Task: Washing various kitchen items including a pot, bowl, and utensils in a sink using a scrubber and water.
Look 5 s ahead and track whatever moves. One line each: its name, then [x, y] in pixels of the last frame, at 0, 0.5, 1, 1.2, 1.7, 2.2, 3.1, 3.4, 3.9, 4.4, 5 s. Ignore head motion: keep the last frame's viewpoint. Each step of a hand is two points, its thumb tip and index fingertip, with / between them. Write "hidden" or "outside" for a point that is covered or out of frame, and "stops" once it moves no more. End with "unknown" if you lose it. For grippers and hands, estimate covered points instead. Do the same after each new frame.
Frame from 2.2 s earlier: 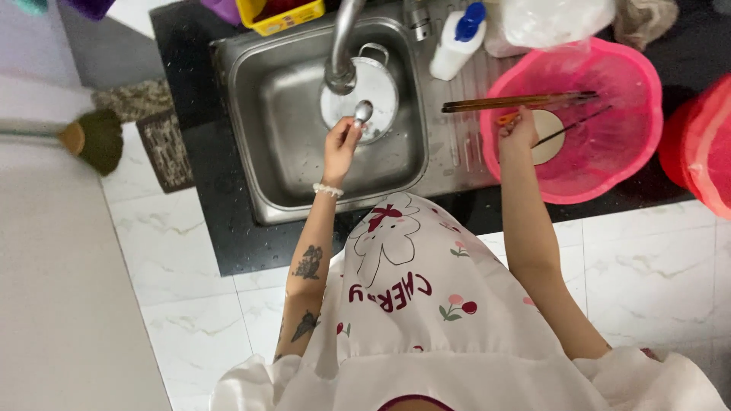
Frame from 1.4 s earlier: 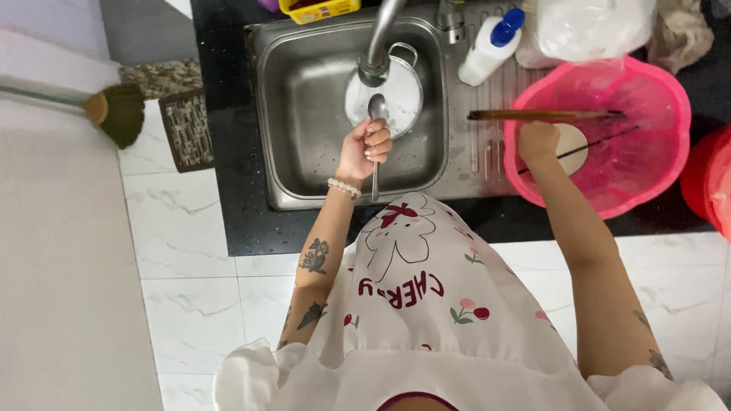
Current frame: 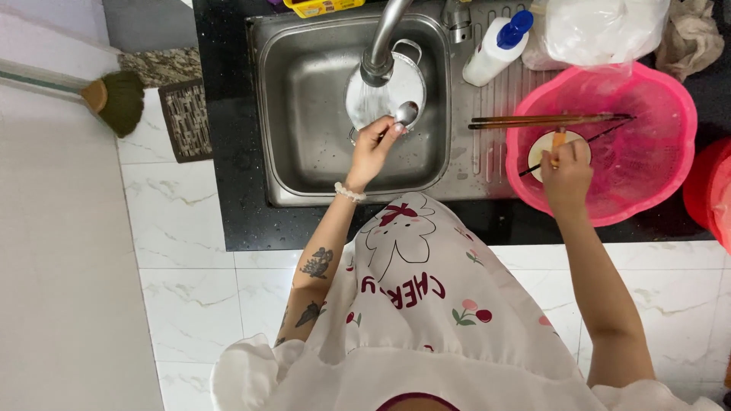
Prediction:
metal spoon: [403, 118] [396, 116] [402, 121] [404, 127] [387, 112] [384, 135] [367, 126] [363, 132] [361, 130] [367, 128] [378, 98]
knife with orange handle: [559, 138] [574, 146] [478, 160] [445, 150] [404, 132] [395, 132] [386, 137] [405, 138] [381, 133] [404, 126] [421, 137]
left hand: [401, 123]/[404, 132] [394, 125]/[402, 127] [397, 130]/[399, 133] [400, 134]/[400, 137] [383, 122]/[382, 122] [382, 144]/[381, 142] [367, 135]/[366, 135] [366, 138]/[364, 138] [363, 137]/[365, 138] [366, 136]/[372, 145] [379, 83]/[377, 105]
right hand: [549, 152]/[558, 159] [575, 155]/[590, 161] [499, 185]/[484, 192] [458, 168]/[451, 185] [418, 158]/[416, 138] [409, 152]/[404, 138] [401, 153]/[399, 142] [414, 145]/[412, 144] [397, 151]/[392, 137] [416, 148]/[413, 139] [430, 157]/[430, 145]

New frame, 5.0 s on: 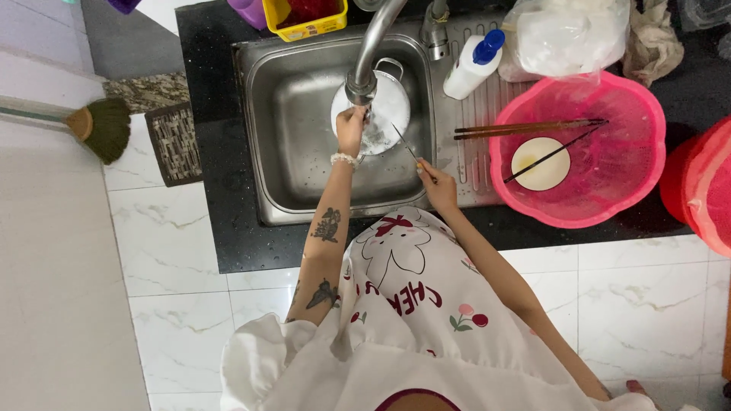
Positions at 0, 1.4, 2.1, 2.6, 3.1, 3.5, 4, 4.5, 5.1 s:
metal spoon: [367, 115] [364, 132] [362, 137] [357, 135] [364, 143] [365, 152] [363, 148] [368, 146] [372, 162]
knife with orange handle: [410, 151] [421, 130] [411, 127] [377, 139] [383, 142] [383, 143] [384, 158] [411, 143] [414, 132]
left hand: [366, 101]/[366, 122] [368, 138]/[367, 151] [365, 143]/[364, 154] [360, 147]/[361, 158] [365, 152]/[371, 159] [369, 158]/[373, 168] [363, 158]/[369, 169] [367, 161]/[373, 170] [370, 168]/[368, 183]
right hand: [420, 169]/[419, 158] [427, 143]/[428, 134] [419, 143]/[419, 137] [396, 156]/[391, 144] [398, 161]/[394, 149] [401, 160]/[398, 153] [404, 172]/[398, 159] [421, 159]/[423, 161] [428, 155]/[424, 143]

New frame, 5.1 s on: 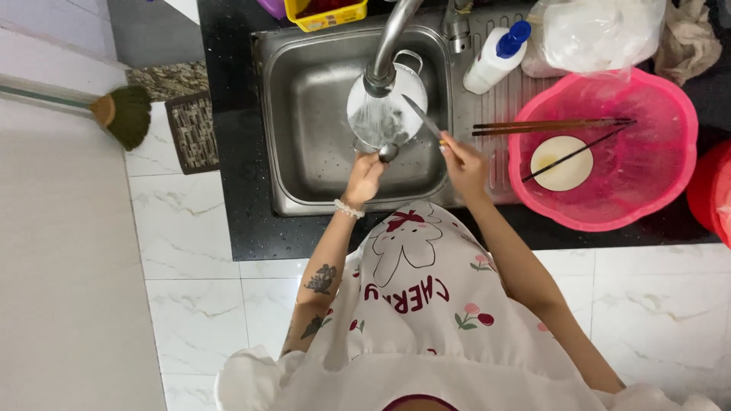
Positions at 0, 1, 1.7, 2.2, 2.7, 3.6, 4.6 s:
metal spoon: [386, 155] [372, 160] [384, 173] [392, 192] [399, 197] [390, 208] [388, 198]
knife with orange handle: [431, 126] [406, 169] [428, 142] [417, 201] [413, 130] [401, 146] [403, 204]
left hand: [384, 161]/[381, 176] [373, 167]/[373, 183] [386, 175]/[385, 192] [390, 198]/[400, 211] [407, 214]/[405, 225] [390, 201]/[387, 216] [388, 214]/[390, 217]
right hand: [443, 150]/[440, 137] [422, 173]/[417, 161] [440, 160]/[438, 147] [439, 206]/[431, 189] [438, 144]/[428, 133] [421, 165]/[416, 159] [427, 201]/[415, 187]

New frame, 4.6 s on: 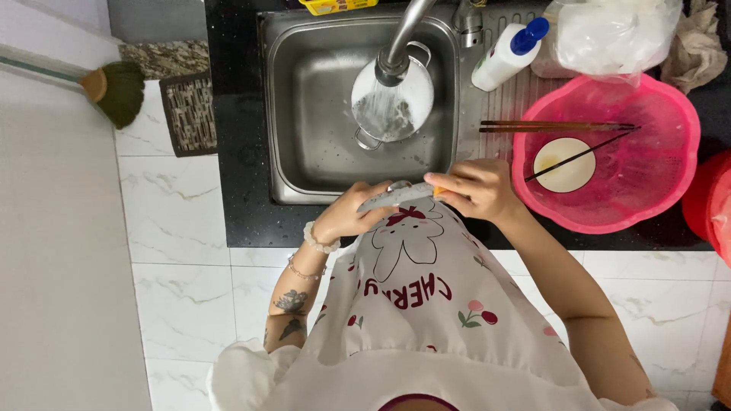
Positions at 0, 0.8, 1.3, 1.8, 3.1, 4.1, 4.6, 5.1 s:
metal spoon: [396, 186] [399, 193] [407, 214] [405, 197] [415, 209] [393, 187] [442, 235] [404, 188]
knife with orange handle: [411, 193] [434, 199] [445, 170] [439, 205] [456, 177] [443, 175] [435, 131] [437, 161]
left hand: [396, 203]/[398, 206] [401, 206]/[401, 206] [400, 215]/[399, 221] [404, 207]/[398, 212] [414, 222]/[410, 225] [399, 196]/[388, 213] [428, 234]/[420, 238] [405, 199]/[399, 201]
right hand: [437, 192]/[425, 177] [463, 201]/[451, 185] [462, 180]/[452, 169] [471, 205]/[459, 190] [476, 189]/[472, 175] [462, 176]/[462, 164] [450, 153]/[444, 143] [460, 183]/[439, 201]

